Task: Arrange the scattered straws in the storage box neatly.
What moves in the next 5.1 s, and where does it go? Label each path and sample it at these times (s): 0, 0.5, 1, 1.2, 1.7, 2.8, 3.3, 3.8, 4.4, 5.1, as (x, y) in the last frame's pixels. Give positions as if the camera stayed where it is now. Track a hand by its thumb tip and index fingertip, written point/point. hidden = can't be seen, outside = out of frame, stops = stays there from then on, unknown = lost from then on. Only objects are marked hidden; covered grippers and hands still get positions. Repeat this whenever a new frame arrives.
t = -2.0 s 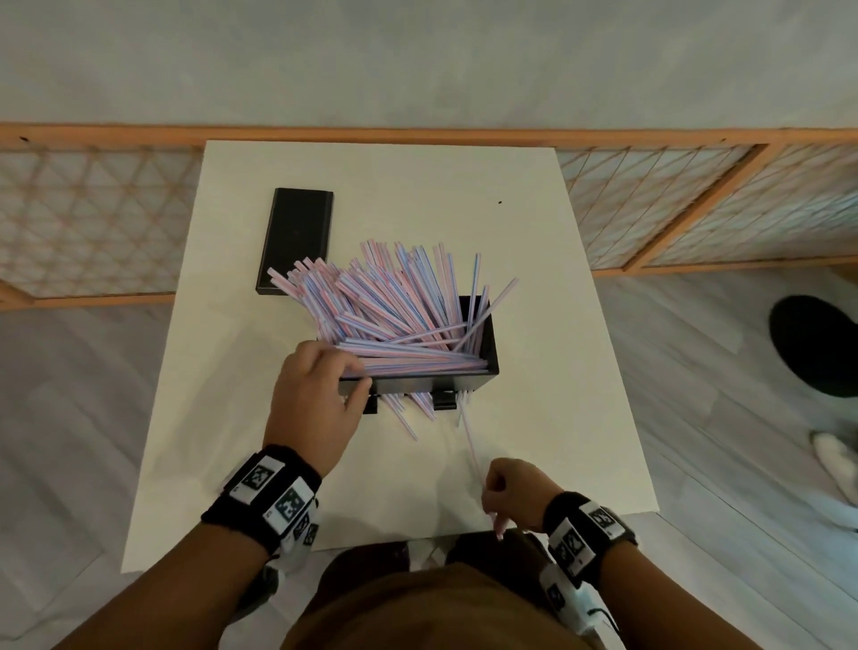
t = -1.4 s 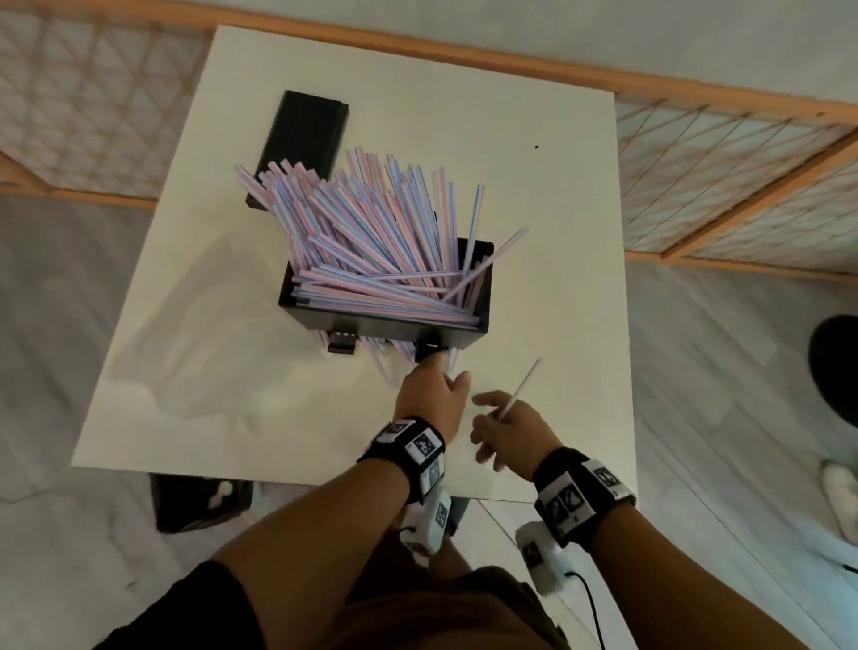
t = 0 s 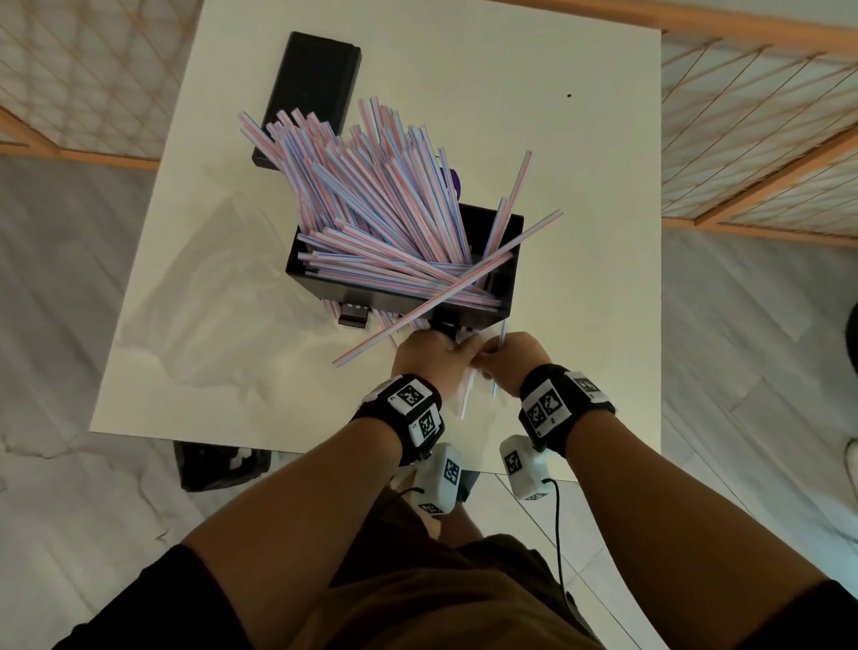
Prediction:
pile of pink and blue striped straws: (382, 208) (382, 208) (382, 208) (382, 208) (382, 208) (384, 195) (385, 190) (394, 190) (384, 185) (390, 195)
black storage box: (406, 268) (406, 268) (428, 272) (427, 269) (426, 253) stops
small bunch of striped straws: (480, 375) (482, 373) (492, 368) (494, 368) (493, 415) (389, 211) (401, 246) (427, 271) hidden hidden
left hand: (483, 332)/(460, 368) (392, 264)/(422, 297) (427, 287)/(469, 317) (429, 290)/(471, 315) (426, 260)/(470, 301) (290, 96)/(240, 78) (293, 186)/(308, 192) (386, 269)/(397, 250) (355, 234)/(368, 228) (335, 248)/(319, 231)
right hand: (468, 356)/(483, 373) (471, 361)/(486, 381) (484, 375)/(485, 394) (495, 385)/(491, 402) (494, 454)/(491, 465) (426, 228)/(445, 238) (455, 236)/(465, 238) (461, 258)/(464, 254) (425, 246)/(431, 228) (391, 326)/(418, 313)

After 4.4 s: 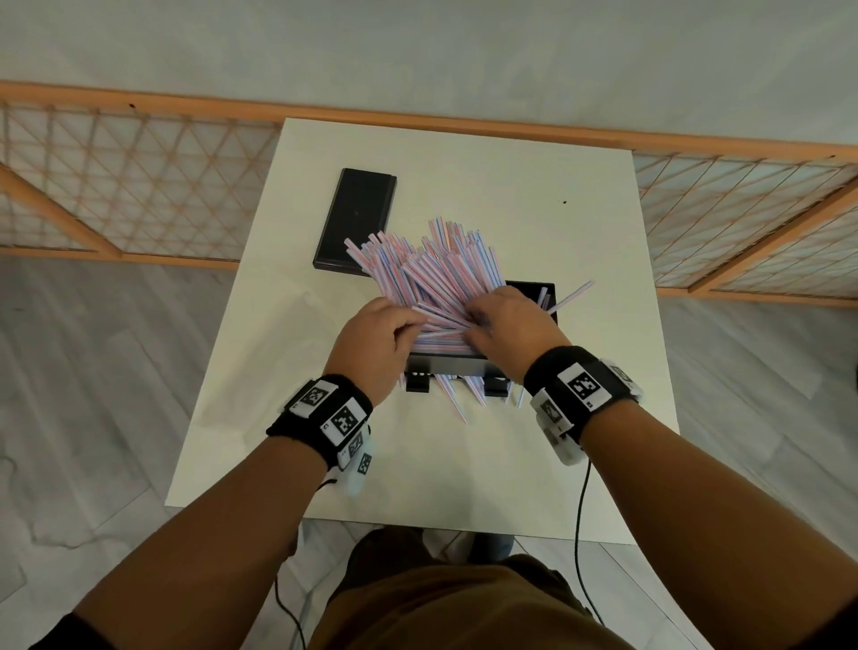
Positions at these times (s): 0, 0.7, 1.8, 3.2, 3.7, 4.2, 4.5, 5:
single striped straw: (452, 398) (447, 391) (454, 367) hidden hidden hidden hidden hidden
pair of striped straws: hidden hidden hidden hidden (535, 301) (539, 308) (542, 313) (547, 320)
left hand: (415, 324)/(424, 318) (397, 335)/(381, 322) (385, 321)/(377, 334) (413, 322)/(418, 313) (398, 319)/(407, 306) (435, 350)/(429, 346) stops
right hand: (469, 330)/(471, 316) (435, 397)/(455, 385) (514, 390)/(528, 398) (500, 280)/(503, 297) (434, 329)/(438, 316) (542, 330)/(534, 323) (535, 319)/(536, 314) (570, 290)/(570, 297)

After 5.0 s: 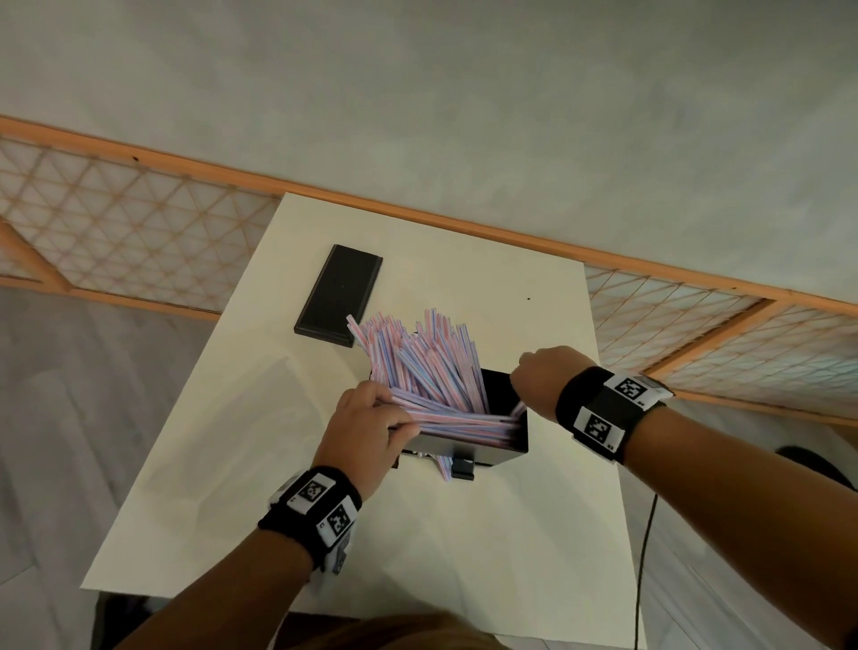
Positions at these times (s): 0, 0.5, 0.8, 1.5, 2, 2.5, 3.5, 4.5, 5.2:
pair of striped straws: (517, 409) (505, 381) (430, 407) hidden hidden hidden hidden hidden hidden
left hand: (413, 428)/(408, 428) (408, 430)/(395, 419) (399, 420)/(384, 383) (420, 429)/(413, 413) (418, 406)/(410, 405) (426, 423)/(416, 419) (421, 432)/(417, 421) (402, 437)/(399, 425) (419, 441)/(419, 418)
right hand: (537, 382)/(536, 388) (572, 350)/(570, 361) (485, 406)/(481, 407) (441, 465)/(443, 431) (444, 458)/(451, 420) (446, 466)/(455, 436) (449, 466)/(456, 426) (424, 469)/(429, 438) (499, 402)/(507, 417)

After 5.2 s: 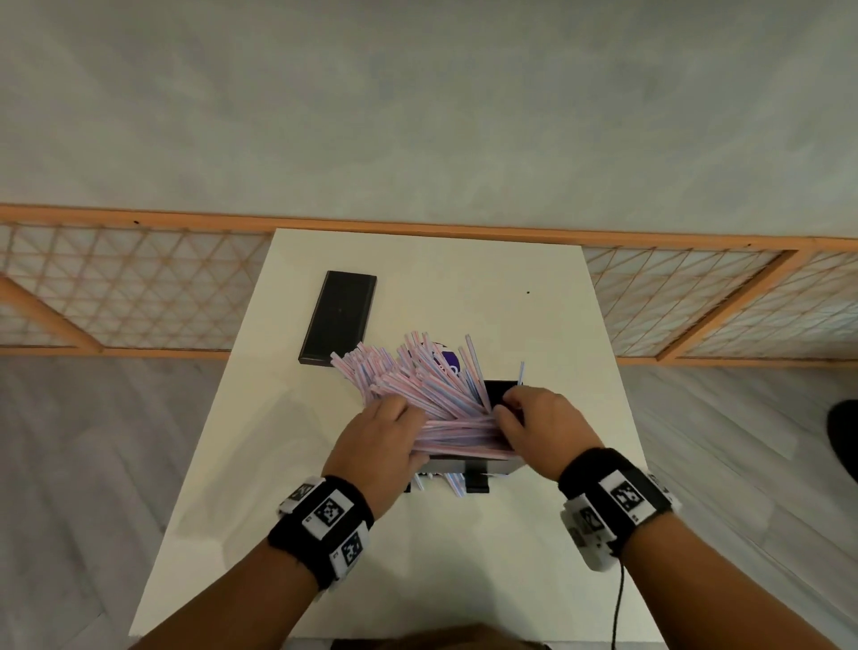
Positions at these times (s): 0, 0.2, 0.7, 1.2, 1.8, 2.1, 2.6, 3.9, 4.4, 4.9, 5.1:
pile of pink and blue striped straws: (422, 397) (422, 394) (413, 393) (408, 389) (405, 392) (405, 389) (405, 393) (414, 393) stops
left hand: (422, 457)/(419, 434) (442, 447)/(437, 432) (445, 453)/(434, 440) (446, 451)/(460, 428) (444, 451)/(435, 457) (445, 451)/(434, 455) (440, 447)/(435, 440) (441, 418)/(405, 393) (392, 418)/(397, 405) (449, 462)/(444, 419) (437, 449)/(428, 421)
right hand: (498, 407)/(509, 420) (502, 396)/(503, 403) (465, 437)/(474, 436) (449, 438)/(463, 439) (449, 437)/(460, 439) (441, 442)/(453, 437) (464, 414)/(466, 423) (472, 411)/(479, 427) (419, 440)/(398, 409) (455, 484)/(459, 435) (455, 485)/(456, 438)

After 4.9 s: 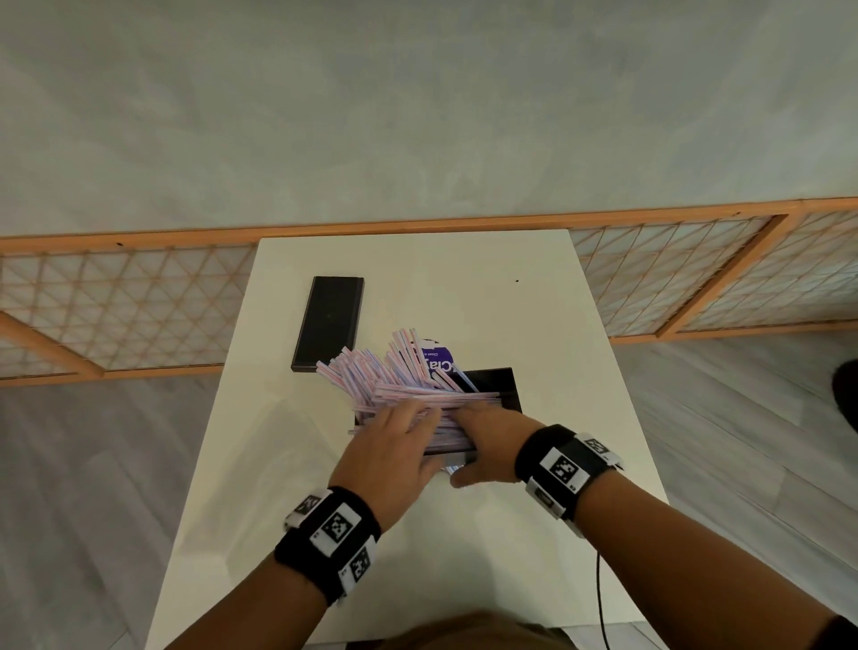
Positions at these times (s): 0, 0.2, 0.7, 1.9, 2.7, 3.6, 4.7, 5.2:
pile of pink and blue striped straws: (405, 389) (405, 389) (407, 392) (415, 401) (415, 400) (401, 399) (419, 399) (417, 399)
left hand: (443, 460)/(435, 417) (430, 448)/(421, 419) (432, 455)/(419, 423) (431, 436)/(374, 402) (415, 452)/(379, 398) (305, 356)/(321, 334) (379, 397)/(373, 408) (371, 396)/(371, 408)
right hand: (451, 480)/(454, 431) (453, 481)/(451, 434) (452, 479)/(456, 443) (449, 472)/(455, 432) (450, 439)/(455, 409) (416, 414)/(412, 365) (464, 437)/(467, 450) (463, 437)/(467, 449)

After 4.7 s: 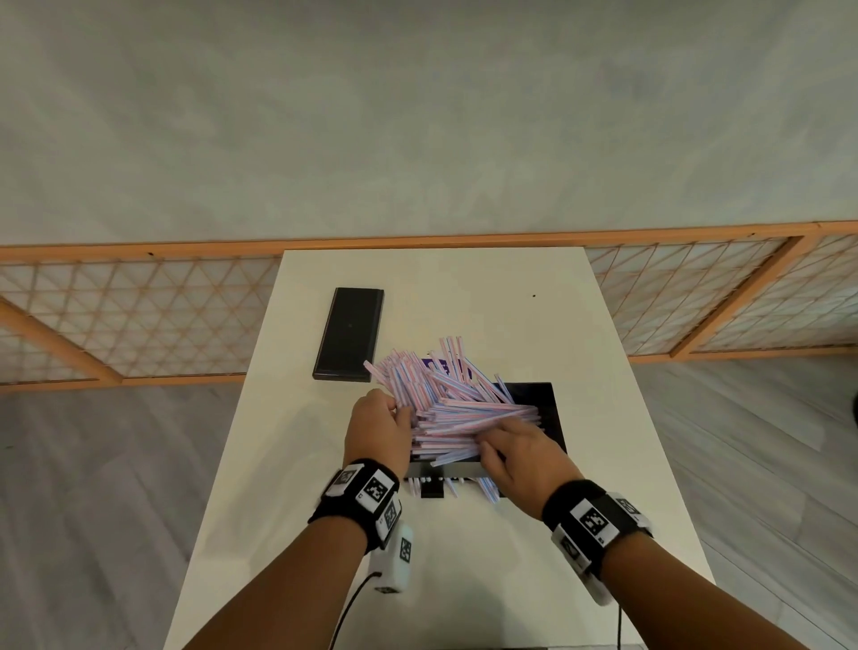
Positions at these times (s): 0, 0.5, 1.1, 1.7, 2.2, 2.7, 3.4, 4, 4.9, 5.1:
pile of pink and blue striped straws: (442, 406) (441, 405) (445, 405) (450, 411) (457, 408) (449, 408) (439, 392) (439, 391) (432, 385) (435, 381)
left hand: (404, 403)/(397, 413) (397, 401)/(396, 413) (393, 402)/(393, 414) (433, 358)/(432, 361) (452, 390)/(450, 381) (438, 431)/(422, 423) (442, 443)/(441, 435) (445, 459)/(461, 427) (452, 437)/(445, 403) (462, 433)/(426, 375)
right hand: (487, 444)/(490, 458) (486, 444)/(489, 457) (487, 445)/(490, 458) (474, 408)/(464, 385) (482, 385)/(467, 374) (497, 424)/(492, 418) (472, 439)/(466, 407) (492, 431)/(499, 401) (473, 431)/(470, 434) (467, 406)/(483, 421)

